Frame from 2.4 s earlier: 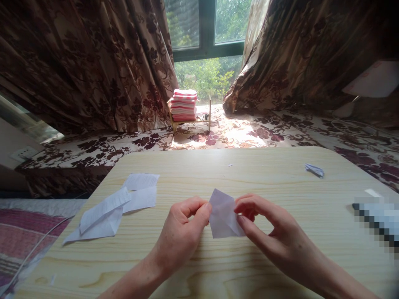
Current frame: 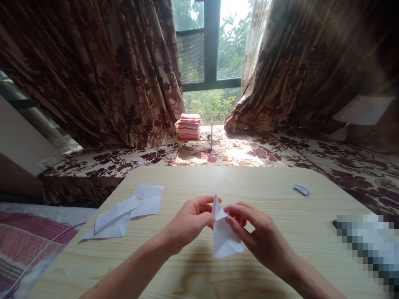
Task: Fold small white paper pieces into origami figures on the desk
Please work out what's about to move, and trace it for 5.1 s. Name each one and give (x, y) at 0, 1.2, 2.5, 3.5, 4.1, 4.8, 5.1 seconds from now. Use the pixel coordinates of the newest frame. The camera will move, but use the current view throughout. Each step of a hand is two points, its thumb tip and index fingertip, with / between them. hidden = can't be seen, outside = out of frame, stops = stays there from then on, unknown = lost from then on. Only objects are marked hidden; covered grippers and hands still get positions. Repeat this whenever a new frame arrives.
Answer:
small creased white paper: (224, 233) (220, 225) (220, 224) (217, 236) (215, 238) (212, 238) (211, 240)
left hand: (220, 221)/(228, 207) (213, 224)/(216, 221) (214, 215)/(215, 227) (212, 220)/(211, 232) (208, 226)/(207, 235) (205, 222)/(210, 231) (203, 225)/(206, 235)
right hand: (230, 218)/(223, 215) (230, 212)/(228, 208) (223, 219)/(218, 204) (221, 223)/(217, 209) (222, 232)/(215, 225) (232, 255)/(218, 251) (232, 257)/(213, 245)

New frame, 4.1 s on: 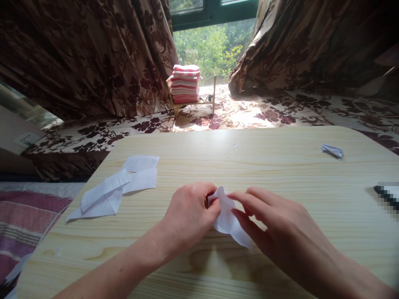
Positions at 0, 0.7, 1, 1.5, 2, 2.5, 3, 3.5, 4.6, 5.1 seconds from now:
small creased white paper: (228, 216) (223, 214) (221, 216) (221, 218) (221, 218) (227, 219) (225, 221) (227, 228) (229, 232) (228, 231)
left hand: (217, 201)/(217, 212) (214, 197)/(220, 206) (210, 201)/(216, 213) (213, 199)/(218, 206) (212, 200)/(222, 208) (212, 200)/(218, 206) (211, 207)/(220, 206) (220, 232)/(221, 219) (221, 233)/(221, 223) (217, 233)/(219, 222)
right hand: (239, 209)/(228, 200) (248, 231)/(230, 228) (247, 232)/(224, 221) (247, 233)/(226, 223) (247, 233)/(225, 224) (243, 216)/(237, 215) (233, 205)/(230, 212) (231, 207)/(230, 214) (228, 208)/(232, 222) (229, 208)/(234, 221)

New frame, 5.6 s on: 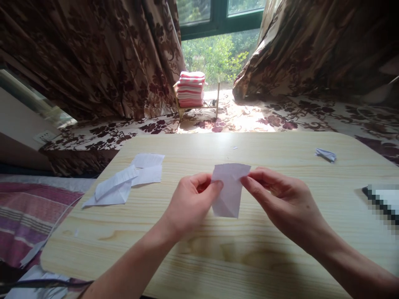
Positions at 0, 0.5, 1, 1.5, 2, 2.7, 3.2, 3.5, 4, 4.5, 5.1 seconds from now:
small creased white paper: (229, 189) (249, 178) (240, 153) (238, 168) (238, 178) (236, 189) (231, 181) (233, 180) (235, 178) (237, 187) (235, 179)
left hand: (225, 181)/(230, 180) (248, 172)/(254, 178) (236, 149)/(238, 152) (236, 157)/(242, 164) (236, 177)/(240, 190) (226, 171)/(236, 185) (235, 179)/(238, 188) (236, 187)/(238, 193) (234, 178)/(240, 190) (233, 185)/(241, 194) (231, 175)/(235, 187)
right hand: (241, 179)/(238, 188) (256, 167)/(249, 172) (256, 161)/(248, 162) (255, 163)/(243, 158) (243, 173)/(230, 171) (248, 180)/(233, 182) (240, 176)/(236, 184) (235, 182)/(231, 186) (238, 179)/(236, 180) (246, 184)/(239, 186) (249, 181)/(231, 175)

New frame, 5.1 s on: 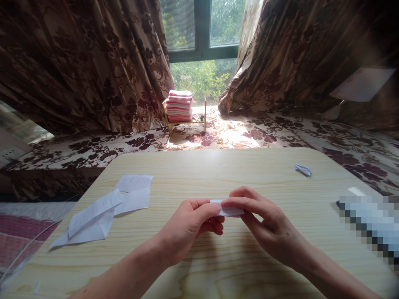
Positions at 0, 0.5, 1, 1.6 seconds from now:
small creased white paper: (226, 208) (224, 205) (224, 204) (221, 196)
left hand: (221, 204)/(226, 217) (224, 210)/(226, 204) (214, 201)/(223, 195) (213, 194)/(218, 206)
right hand: (239, 208)/(221, 205) (231, 203)/(229, 204) (233, 197)/(228, 198) (239, 194)/(231, 190)

